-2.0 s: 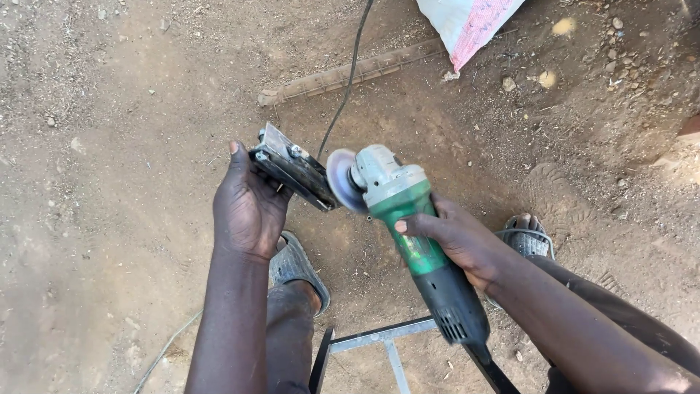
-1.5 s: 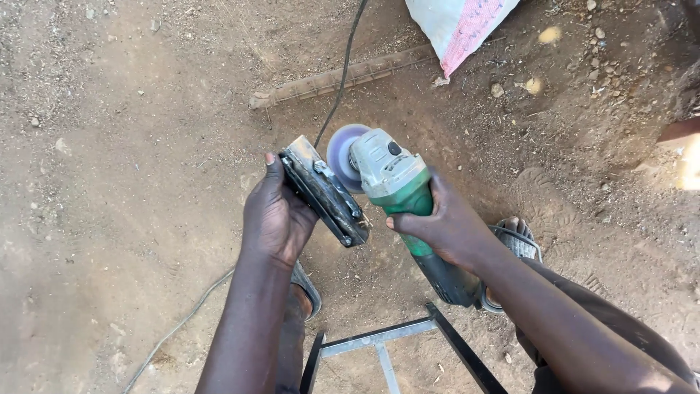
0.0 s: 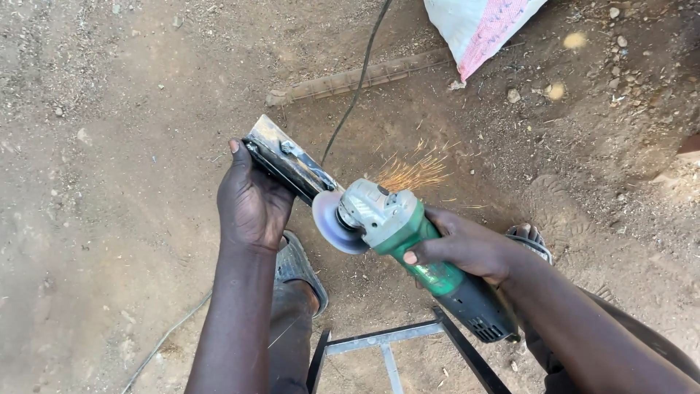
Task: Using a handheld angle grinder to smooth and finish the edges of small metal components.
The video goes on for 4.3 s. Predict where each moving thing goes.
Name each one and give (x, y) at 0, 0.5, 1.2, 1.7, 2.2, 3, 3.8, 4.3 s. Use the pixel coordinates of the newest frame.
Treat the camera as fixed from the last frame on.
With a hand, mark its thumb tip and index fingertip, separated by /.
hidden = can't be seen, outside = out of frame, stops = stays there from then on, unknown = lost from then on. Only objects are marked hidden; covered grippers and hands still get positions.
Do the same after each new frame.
green angle grinder: (416, 246) (422, 240) (421, 220) (419, 222) (417, 226) (435, 218) (437, 220) (412, 230)
welded metal bracket with bolts: (289, 162) (275, 160) (330, 189) (293, 165) (314, 178) (295, 173) (282, 175) (267, 174)
left hand: (233, 142)/(263, 134) (211, 140)/(240, 127) (305, 146)/(319, 143) (247, 140)/(263, 138) (283, 144)/(299, 145) (259, 137)/(272, 137) (236, 134)/(247, 134) (234, 137)/(223, 153)
right hand: (406, 260)/(390, 230) (409, 245)/(404, 222) (407, 237)/(405, 200) (407, 237)/(408, 206) (404, 249)/(401, 212) (417, 213)/(423, 196) (419, 208)/(426, 198) (393, 250)/(402, 211)

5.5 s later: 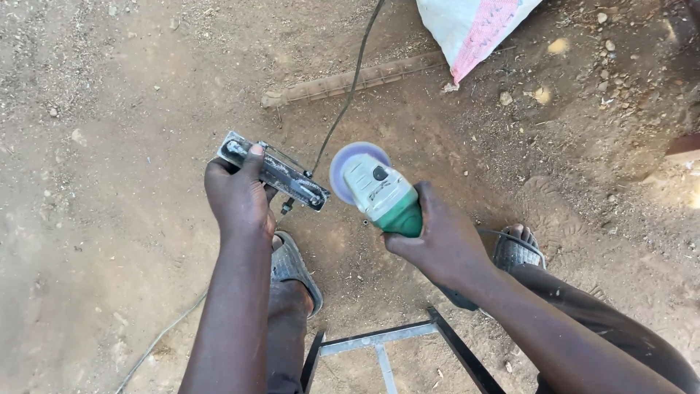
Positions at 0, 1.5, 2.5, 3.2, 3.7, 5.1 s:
green angle grinder: (402, 216) (415, 206) (405, 220) (406, 219) (404, 220) (421, 193)
welded metal bracket with bolts: (273, 173) (282, 165) (280, 165) (276, 161) (280, 164) (341, 214)
left hand: (260, 146)/(241, 152) (251, 144)/(252, 154) (252, 144)/(247, 156) (244, 143)/(240, 154) (253, 143)/(248, 154) (360, 194)/(352, 175)
right hand: (384, 244)/(405, 208) (395, 229)/(415, 193) (390, 244)/(405, 207) (392, 246)/(407, 208) (390, 249)/(404, 210) (403, 214)/(428, 177)

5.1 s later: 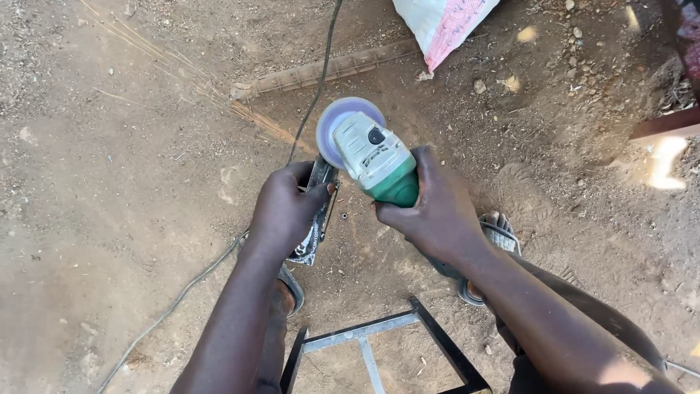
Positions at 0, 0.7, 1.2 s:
green angle grinder: (396, 186) (396, 186) (422, 179)
welded metal bracket with bolts: (315, 210) (315, 212) (310, 186)
left hand: (333, 188)/(325, 169) (333, 191)/(328, 174) (321, 169)/(325, 154)
right hand: (377, 209)/(402, 169) (376, 211)/(398, 171) (402, 176)/(418, 144)

